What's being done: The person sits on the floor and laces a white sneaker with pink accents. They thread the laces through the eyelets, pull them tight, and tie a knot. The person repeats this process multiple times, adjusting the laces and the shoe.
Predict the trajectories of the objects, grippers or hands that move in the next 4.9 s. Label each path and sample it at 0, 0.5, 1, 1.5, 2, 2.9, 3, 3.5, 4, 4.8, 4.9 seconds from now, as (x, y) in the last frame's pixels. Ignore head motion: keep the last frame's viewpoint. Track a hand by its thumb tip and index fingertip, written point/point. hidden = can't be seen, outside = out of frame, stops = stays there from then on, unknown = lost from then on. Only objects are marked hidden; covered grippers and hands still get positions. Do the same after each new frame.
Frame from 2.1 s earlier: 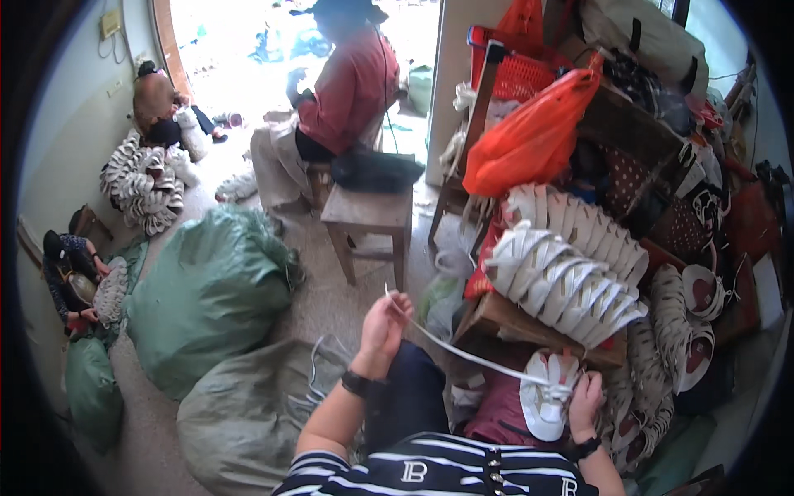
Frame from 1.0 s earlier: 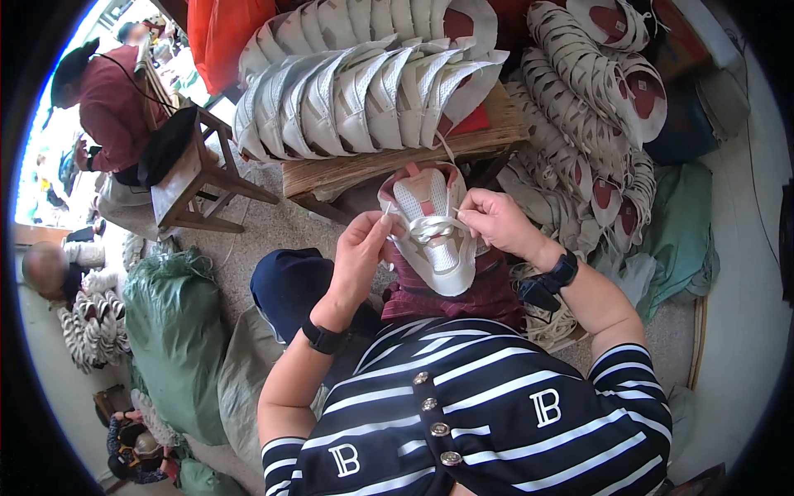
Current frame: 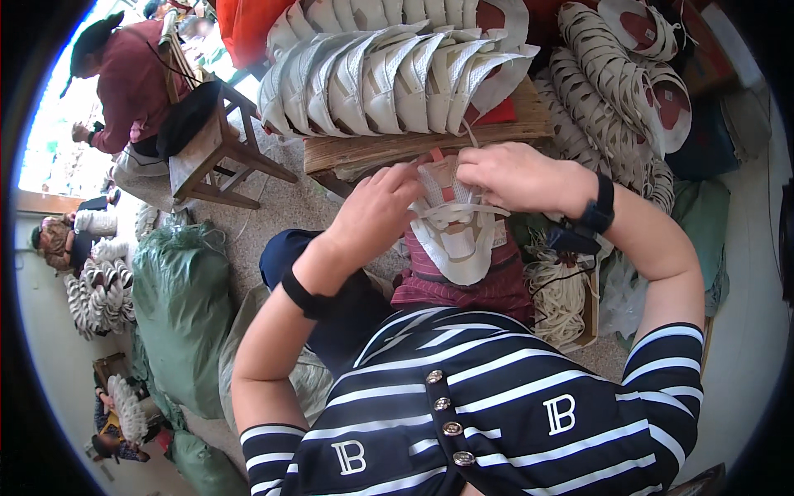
white and pink sneaker upper: (453, 219) (451, 218) (454, 222) (450, 218) (452, 220) (445, 229) (444, 233) (454, 227) (459, 226) stops
white shoelace: (454, 212) (453, 214) (451, 212) (450, 213) (454, 212) (430, 215) (425, 217) (446, 212) (450, 201) (453, 206) (452, 208)
left hand: (414, 209)/(419, 190) (422, 209)/(417, 204) (441, 191)/(445, 199) (421, 193)/(436, 194) (435, 196)/(438, 190) (389, 183)/(397, 179) (385, 185)/(396, 182) (426, 209)/(421, 199) (434, 199)/(436, 193) (442, 197)/(437, 186) (434, 196)/(430, 183)
right hand: (489, 196)/(474, 180) (470, 199)/(480, 195) (460, 184)/(467, 185) (466, 183)/(465, 177) (463, 191)/(464, 184) (420, 193)/(413, 187) (395, 191)/(387, 188) (395, 165)/(389, 165) (456, 175)/(453, 167) (470, 197)/(474, 187) (472, 193)/(477, 187)

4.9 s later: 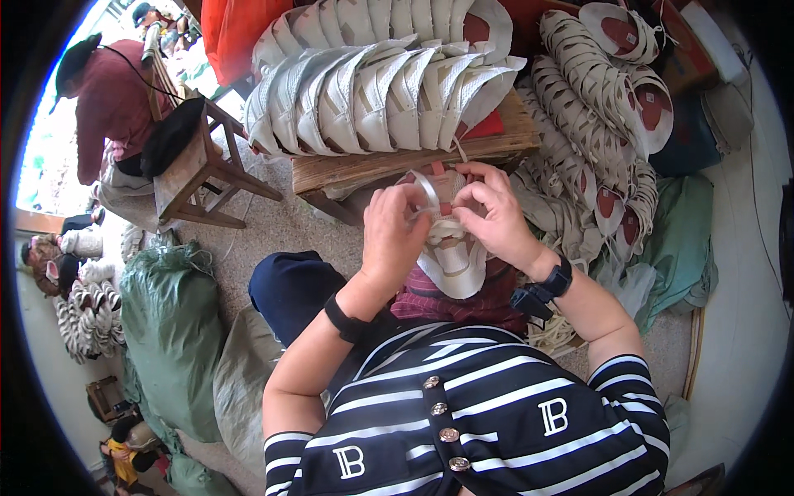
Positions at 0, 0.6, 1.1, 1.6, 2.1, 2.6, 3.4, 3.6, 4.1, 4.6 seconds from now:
left hand: (424, 212)/(420, 200) (410, 234)/(406, 237) (396, 222)/(393, 216) (414, 212)/(412, 207) (252, 221)/(254, 214) (354, 215)/(350, 203) (418, 212)/(409, 198) (417, 220)/(410, 211) (384, 221)/(383, 221) (326, 231)/(326, 231)
right hand: (462, 208)/(467, 201) (518, 149)/(524, 159) (655, 140)/(656, 141) (451, 228)/(461, 220) (468, 207)/(469, 207) (460, 210)/(463, 196) (470, 208)/(478, 215) (470, 203)/(481, 206) (476, 199)/(481, 211) (518, 187)/(523, 190)

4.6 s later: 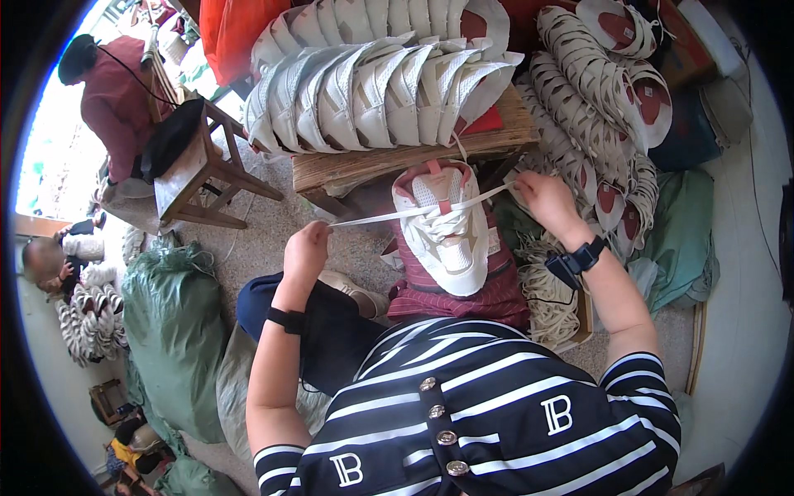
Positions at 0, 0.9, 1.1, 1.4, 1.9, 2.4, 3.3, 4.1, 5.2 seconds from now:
white and pink sneaker upper: (443, 228) (444, 227) (446, 227) (441, 229) (443, 227) (444, 228) (448, 229) (458, 220) (450, 232)
left hand: (328, 229)/(328, 229) (386, 215)/(383, 203) (427, 223)/(420, 213) (409, 223)/(405, 217) (393, 201)/(407, 208) (392, 203)/(408, 212) (412, 219)/(414, 238) (416, 211)/(408, 207) (392, 152)/(408, 167)
right hand: (519, 183)/(524, 186) (492, 180)/(485, 172) (471, 177)/(465, 172) (461, 183)/(457, 177) (624, 150)/(626, 158) (491, 187)/(487, 188) (474, 199)/(468, 184) (480, 193)/(485, 186) (432, 162)/(428, 179)

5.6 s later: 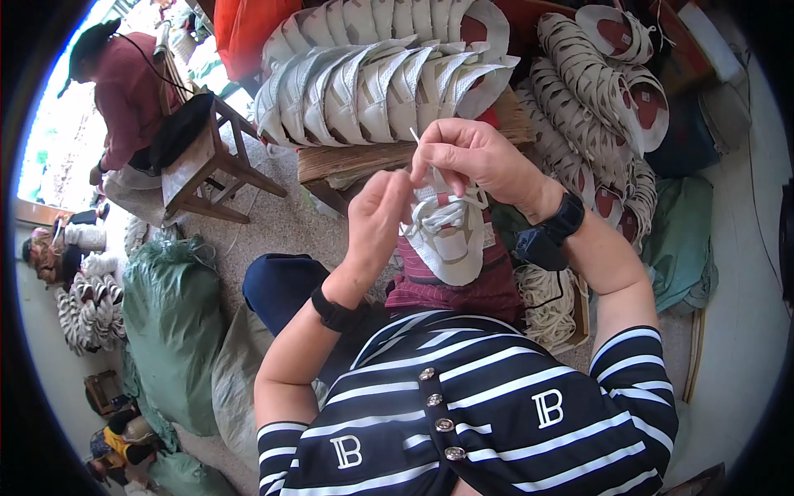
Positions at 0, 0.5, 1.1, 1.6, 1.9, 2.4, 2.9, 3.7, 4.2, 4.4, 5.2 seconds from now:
left hand: (400, 176)/(418, 184) (399, 183)/(410, 181) (325, 184)/(340, 183) (348, 189)/(360, 189) (385, 197)/(393, 202) (396, 205)/(394, 210) (413, 198)/(415, 183) (415, 196)/(412, 191) (412, 183)/(413, 183) (431, 172)/(431, 167) (407, 228)/(396, 225)
right hand: (427, 153)/(424, 168) (464, 144)/(448, 139) (488, 174)/(481, 169) (489, 170)/(485, 166) (481, 181)/(480, 178) (476, 182)/(466, 171) (475, 184)/(467, 176) (480, 186)/(478, 184) (457, 174)/(457, 177) (448, 169)/(450, 169) (466, 206)/(471, 195)

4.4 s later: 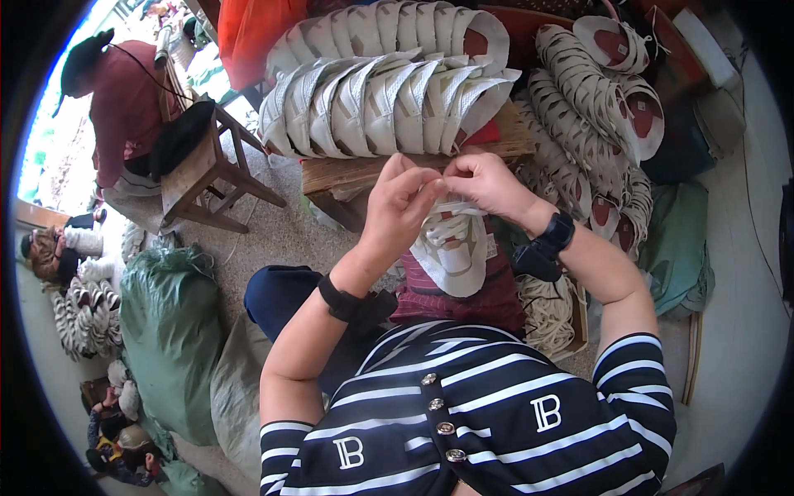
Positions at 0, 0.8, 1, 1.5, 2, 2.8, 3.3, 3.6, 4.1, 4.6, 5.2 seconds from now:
white shoelace: (448, 223) (437, 223) (440, 220) (437, 213) (436, 212) (419, 213) (431, 213) (431, 213) (431, 213) hidden hidden
white and pink sneaker upper: hidden hidden hidden hidden hidden hidden (381, 271) (332, 291) (403, 232) (459, 249) (455, 253)
left hand: (433, 184)/(434, 179) (409, 240)/(398, 237) (410, 250)/(401, 234) (390, 245)/(387, 240) (380, 234)/(380, 232) (393, 270)/(384, 266) (384, 271)/(383, 270) (338, 263)/(343, 257) (342, 127)/(399, 146) (432, 214)/(404, 171) (434, 221)/(420, 176)
right hand: (449, 181)/(451, 181) (467, 218)/(472, 207) (475, 230)/(482, 215) (497, 229)/(494, 219) (457, 190)/(460, 180) (468, 199)/(468, 192) (474, 176)/(473, 175) (463, 208)/(468, 209) (460, 260)/(433, 226) (491, 227)/(472, 222) (465, 201)/(471, 189)

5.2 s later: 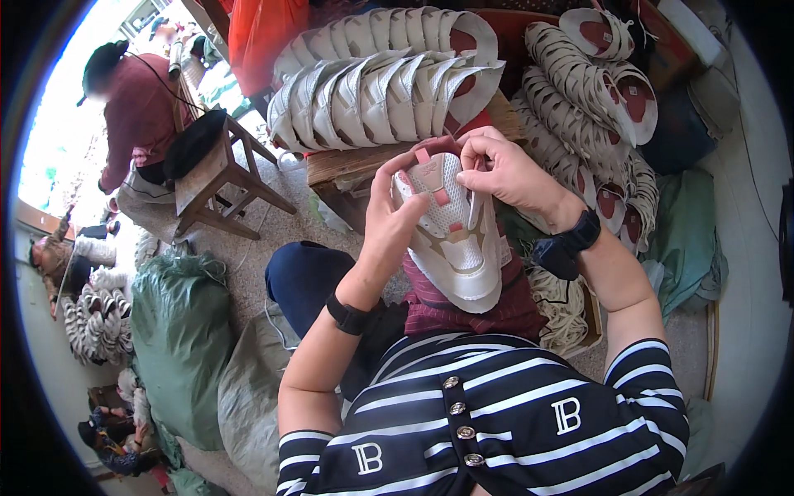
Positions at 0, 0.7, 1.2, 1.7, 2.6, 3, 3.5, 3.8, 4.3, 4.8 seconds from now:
white and pink sneaker upper: (452, 226) (463, 225) (457, 229) (446, 223) (455, 218) (452, 214) (447, 213) (438, 206) stops
white shoelace: hidden hidden hidden hidden hidden (554, 267) (548, 237) (498, 240) (484, 206) (476, 238)
left hand: (430, 195)/(416, 158) (454, 193)/(421, 152) (434, 190)/(417, 165) (439, 186)/(409, 161) (446, 212)/(454, 185) (437, 226)/(449, 195) (447, 234)/(452, 198) (494, 263)/(500, 223) (433, 220)/(450, 244) (475, 250)/(475, 264)
right hand: (459, 178)/(465, 168) (454, 141)/(464, 139) (453, 158)/(452, 152) (451, 154)/(450, 148) (561, 276)/(558, 282) (548, 266)/(549, 272) (553, 238)/(545, 245) (506, 228)/(510, 250) (534, 196)/(536, 214) (473, 224)/(461, 229)

